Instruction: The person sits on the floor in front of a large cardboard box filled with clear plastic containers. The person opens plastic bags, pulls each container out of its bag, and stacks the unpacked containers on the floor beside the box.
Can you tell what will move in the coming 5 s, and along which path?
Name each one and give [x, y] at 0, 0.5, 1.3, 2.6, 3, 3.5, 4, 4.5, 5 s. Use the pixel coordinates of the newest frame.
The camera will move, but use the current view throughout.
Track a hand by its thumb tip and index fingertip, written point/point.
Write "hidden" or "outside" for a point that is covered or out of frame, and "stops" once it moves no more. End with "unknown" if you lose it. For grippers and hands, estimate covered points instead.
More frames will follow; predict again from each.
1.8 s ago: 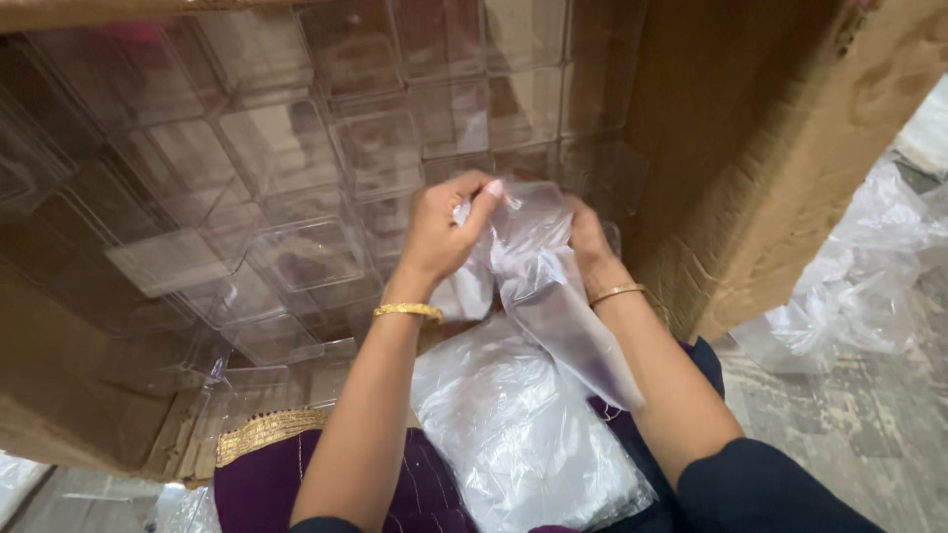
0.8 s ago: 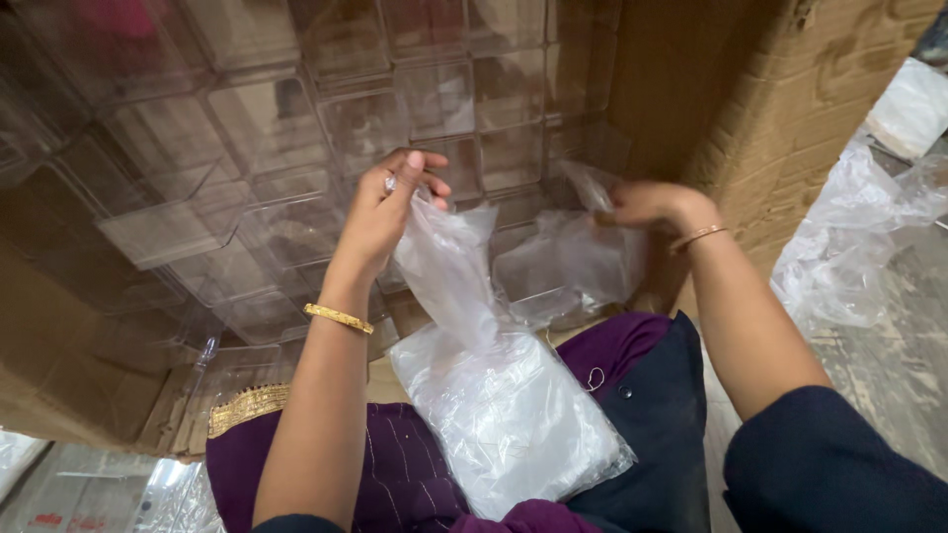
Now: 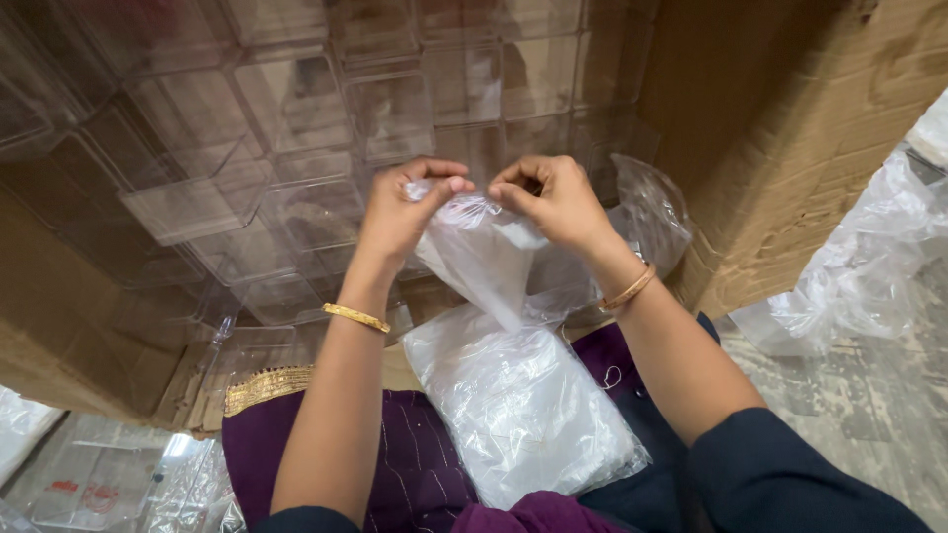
bunch of thin clear plastic bags: [477, 255] [462, 267] [340, 288] [333, 387] [340, 280] [373, 265] [370, 278] [384, 286] [364, 265]
clear plastic container 2: hidden hidden hidden [379, 363] [501, 230] [538, 219] stops
left hand: [462, 184]/[462, 170] [447, 194]/[455, 190] [268, 255]/[255, 265] [301, 174]/[295, 183] [295, 166]/[307, 154] [287, 145]/[335, 170] [335, 190]/[337, 180] [347, 225]/[358, 242] [292, 197]/[275, 193]
right hand: [495, 190]/[497, 189] [483, 183]/[492, 177] [370, 198]/[364, 198] [358, 222]/[311, 243] [501, 158]/[507, 170] [396, 202]/[405, 160] [372, 222]/[372, 202] [391, 202]/[381, 205] [400, 154]/[394, 149]

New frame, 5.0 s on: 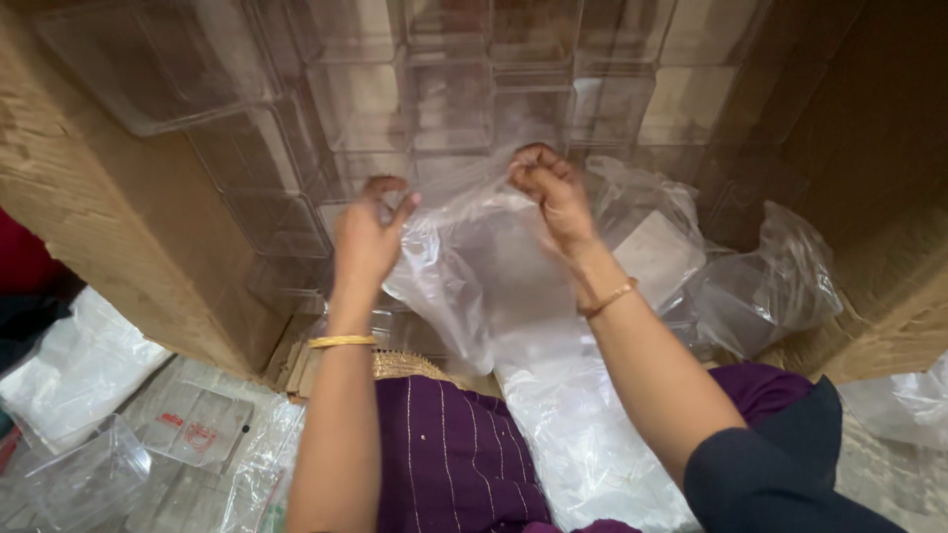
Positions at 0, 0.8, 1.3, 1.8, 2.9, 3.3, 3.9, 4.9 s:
bunch of thin clear plastic bags: [467, 274] [518, 285] [512, 352] [509, 317] [581, 290] [578, 291] [514, 203] [564, 262]
clear plastic container 3: hidden [544, 228] [575, 305] [637, 348] [769, 336] stops
clear plastic container 4: hidden hidden hidden hidden hidden hidden [529, 109] [622, 192]
left hand: [414, 200]/[397, 192] [490, 194]/[502, 194] [493, 168]/[480, 196] [545, 212]/[544, 178] [572, 218]/[579, 233] [544, 205]/[557, 227] [473, 126]/[492, 88] [582, 91]/[557, 117]
right hand: [520, 171]/[516, 165] [574, 179]/[535, 166] [609, 230]/[543, 215] [677, 273]/[638, 279] [647, 200]/[628, 198] [637, 189]/[613, 216] [582, 107]/[560, 74] [693, 134]/[630, 139]

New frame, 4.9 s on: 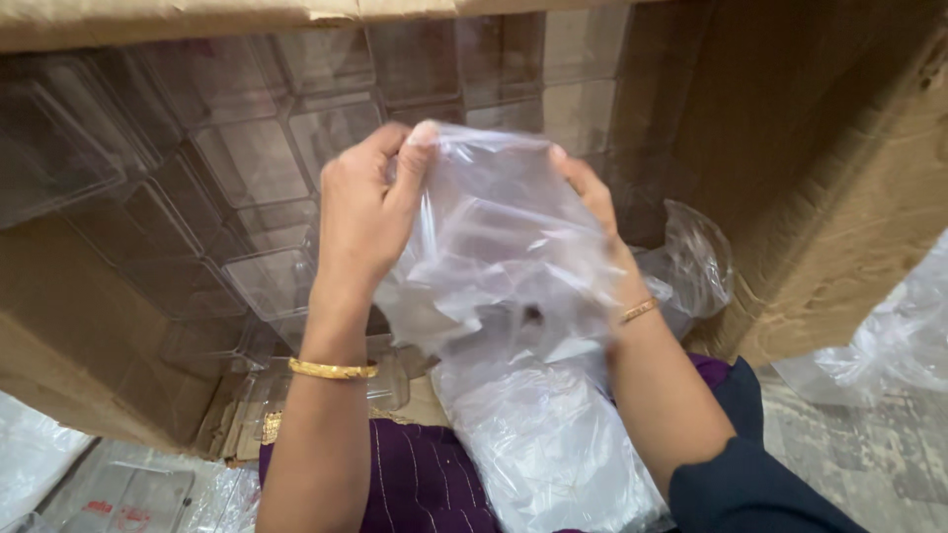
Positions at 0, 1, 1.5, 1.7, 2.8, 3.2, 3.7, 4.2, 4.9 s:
bunch of thin clear plastic bags: [459, 289] [522, 266] [589, 257] [590, 262] [640, 286] [635, 276] [592, 278] [503, 269] [498, 252]
clear plastic container 4: [496, 215] [484, 348] stops
clear plastic container 5: hidden hidden hidden hidden hidden [640, 195] [621, 191] [563, 361] [534, 374]
left hand: [434, 125]/[428, 150] [528, 158]/[546, 172] [572, 175]/[579, 200] [596, 180]/[584, 189] [619, 175]/[608, 156] [599, 182]/[600, 165] [574, 134]/[570, 135] [564, 202]/[563, 189] [524, 156]/[529, 145]
right hand: [562, 149]/[509, 161] [562, 228]/[558, 202] [651, 196]/[637, 212] [668, 203]/[659, 214] [694, 194]/[694, 177] [695, 190]/[687, 175] [665, 153]/[616, 158] [567, 275]/[553, 295] [550, 162]/[539, 155]

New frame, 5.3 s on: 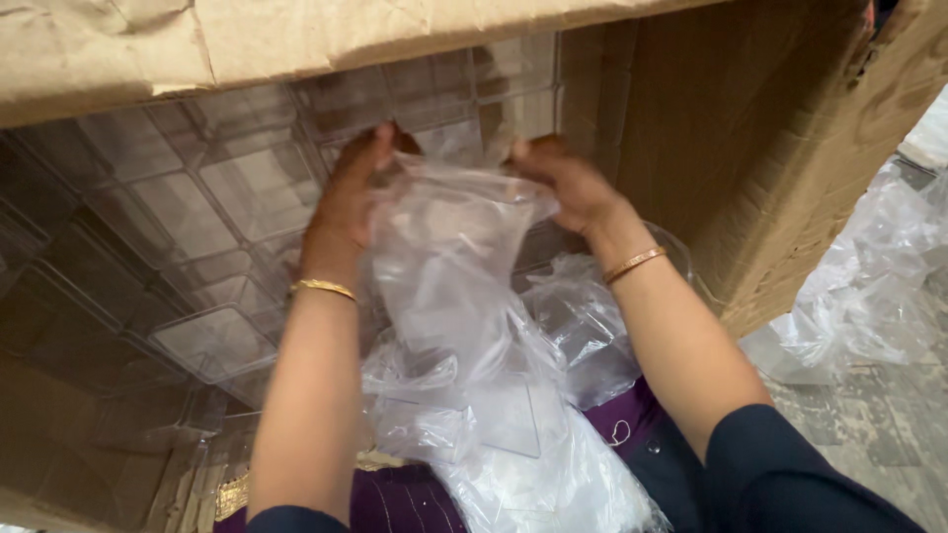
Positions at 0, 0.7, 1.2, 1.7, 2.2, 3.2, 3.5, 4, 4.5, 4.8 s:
bunch of thin clear plastic bags: [449, 252] [397, 179] [415, 189] [429, 223] [438, 292] [532, 261] [585, 224] [518, 167] [540, 234] [473, 325]
clear plastic container 6: hidden hidden [474, 112] [564, 175] [532, 435] [494, 426] stops
clear plastic container 7: hidden hidden hidden hidden hidden hidden hidden hidden [520, 134] [481, 325]
left hand: [381, 132]/[397, 140] [379, 48]/[360, 53] [406, 55]/[407, 54] [459, 80]/[453, 82] [488, 190]/[504, 140] [429, 138]/[440, 158] [447, 85]/[434, 92] [452, 38]/[449, 51] [444, 88]/[449, 83] [439, 108]/[453, 154]
right hand: [518, 143]/[504, 155] [465, 55]/[466, 28] [517, 84]/[506, 36] [575, 135]/[518, 142] [508, 381]/[535, 371] [554, 171]/[554, 195] [559, 50]/[553, 66] [537, 37]/[539, 41] [551, 101]/[507, 114] [530, 189]/[467, 207]

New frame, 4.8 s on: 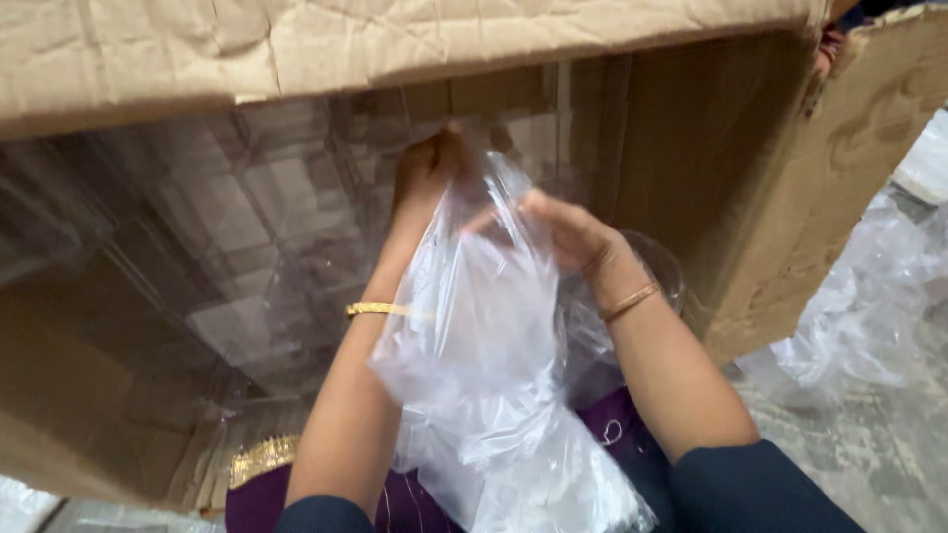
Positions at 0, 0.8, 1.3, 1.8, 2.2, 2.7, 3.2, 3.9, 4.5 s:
clear plastic container 6: [491, 417] [491, 417] [491, 417] [491, 417] [491, 417] [491, 417] [491, 417] [491, 417] [483, 434]
clear plastic container 7: [481, 318] [606, 405] [595, 401] [602, 402] [597, 403] [603, 399] [600, 399] [588, 408] [586, 404]
bunch of bagged clear containers: hidden hidden hidden hidden hidden hidden [560, 362] [527, 381] [523, 380]
left hand: [454, 127]/[464, 168] [441, 370]/[443, 327] [428, 348]/[429, 336] [446, 338]/[450, 328] [540, 282]/[544, 277] [567, 279]/[570, 277] [465, 360]/[463, 324] [534, 354]/[537, 343] [404, 346]/[400, 340]
right hand: [526, 193]/[472, 210] [584, 371]/[578, 360] [543, 327]/[538, 315] [596, 343]/[597, 323] [604, 327]/[607, 309] [595, 316]/[616, 268] [607, 301]/[605, 288] [551, 348]/[547, 342] [548, 352]/[552, 344]

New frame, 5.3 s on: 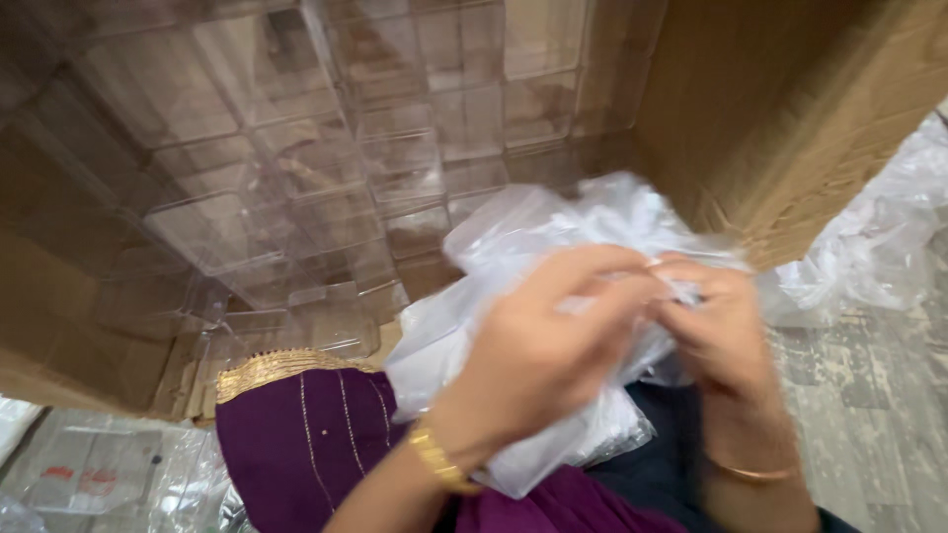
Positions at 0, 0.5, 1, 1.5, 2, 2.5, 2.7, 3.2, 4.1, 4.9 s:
bunch of bagged clear containers: [555, 296] [799, 404] [674, 408] [672, 388] [647, 381] [655, 343] [678, 336] [779, 386] [888, 270] [872, 212]
left hand: [625, 322]/[646, 292] [471, 233]/[475, 226] [595, 230]/[598, 221] [576, 220]/[590, 205] [609, 228]/[616, 231] [670, 324]/[684, 306] [713, 354]/[735, 342] outside [729, 215]/[737, 196] [730, 228]/[734, 212]
right hand: [651, 308]/[643, 301] [892, 423]/[883, 412] [733, 419]/[713, 401] [686, 382]/[670, 377] [667, 369]/[654, 361] [669, 334]/[668, 320] [719, 349]/[733, 322] [943, 444]/outside outside [900, 144]/[928, 136]

